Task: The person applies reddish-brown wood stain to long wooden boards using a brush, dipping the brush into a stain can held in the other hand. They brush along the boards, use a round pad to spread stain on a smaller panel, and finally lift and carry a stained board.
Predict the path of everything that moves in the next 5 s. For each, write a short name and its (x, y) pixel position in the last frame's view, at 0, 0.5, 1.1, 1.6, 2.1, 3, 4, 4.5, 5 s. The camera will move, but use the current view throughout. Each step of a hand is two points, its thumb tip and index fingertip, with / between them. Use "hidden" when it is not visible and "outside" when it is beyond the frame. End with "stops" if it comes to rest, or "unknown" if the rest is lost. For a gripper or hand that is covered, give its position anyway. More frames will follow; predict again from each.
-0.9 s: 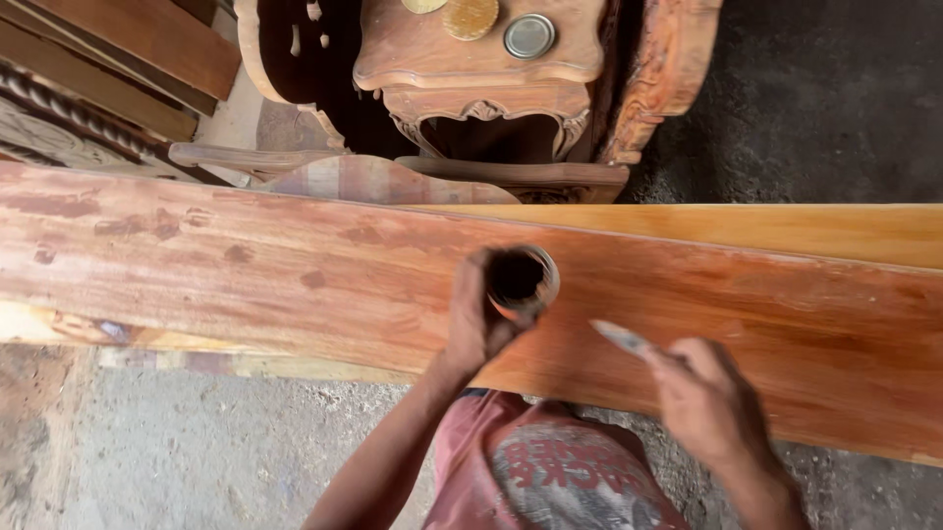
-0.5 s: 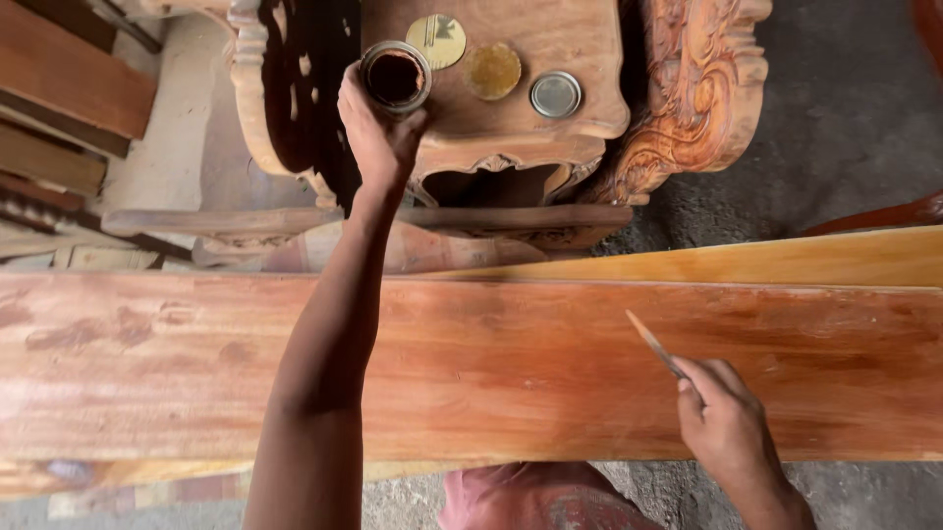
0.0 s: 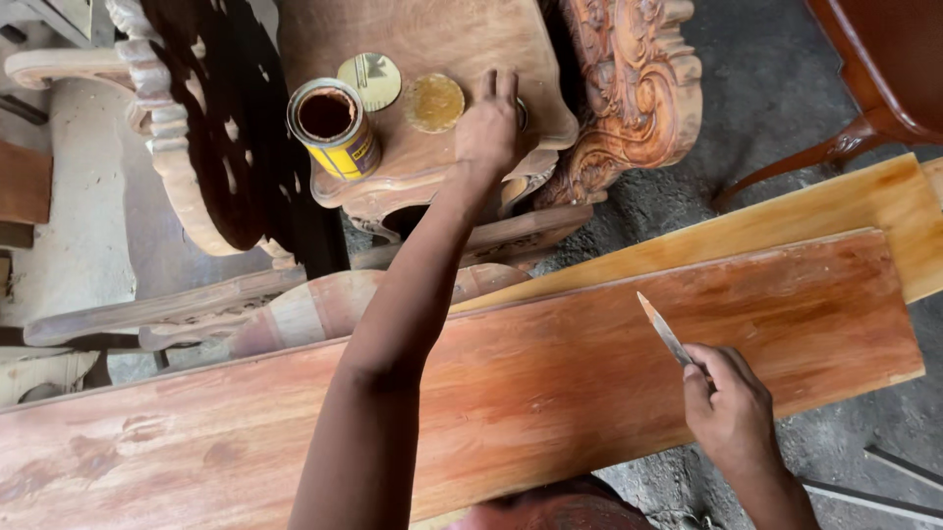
round metal can lid: (516, 113) (351, 72) (326, 103) (340, 101) stops
narrow metal knife: (670, 339) (629, 312) (498, 138) (308, 74) (323, 71) (351, 66) stops
long reddish stained board: (464, 405) (464, 405) (464, 405) (464, 405) (408, 419) (365, 383) (316, 399) (313, 404) (279, 471)
left hand: (536, 140)/(503, 71) (389, 106)/(346, 52) (362, 130)/(316, 108) (395, 133)/(329, 94) (310, 427)/(283, 418) (390, 473)/(390, 484) (293, 517)/(312, 499) (323, 529)/(322, 511) outside
right hand: (691, 366)/(689, 345) (646, 332)/(643, 316) (513, 161)/(508, 153) (344, 88)/(326, 67) (487, 333)/(484, 304) (456, 328)/(472, 304) (356, 354)/(370, 329) (353, 330)/(392, 316) (368, 358)/(402, 340)

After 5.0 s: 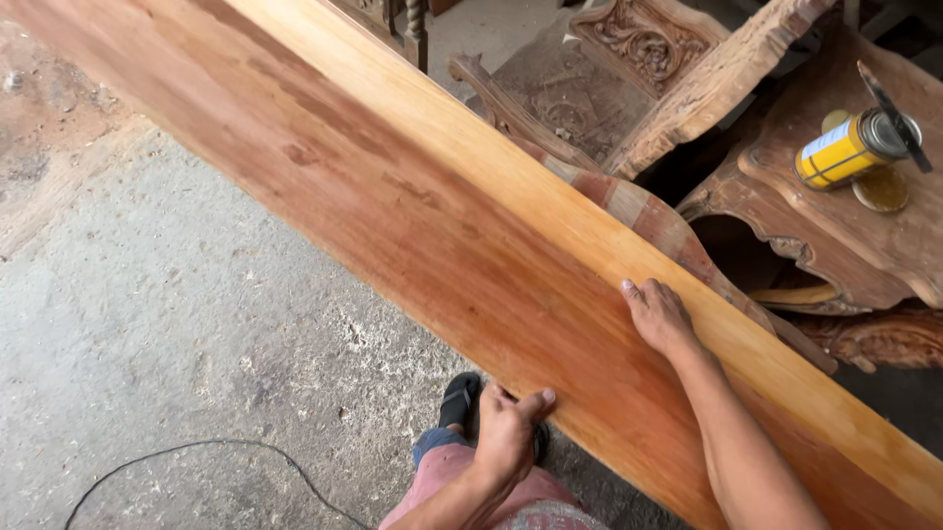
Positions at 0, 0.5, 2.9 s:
long reddish stained board: (479, 280) (444, 293) hidden
left hand: (545, 392)/(542, 371) (515, 404)/(513, 386) unknown
right hand: (625, 283)/(639, 300) (619, 298)/(636, 308) outside

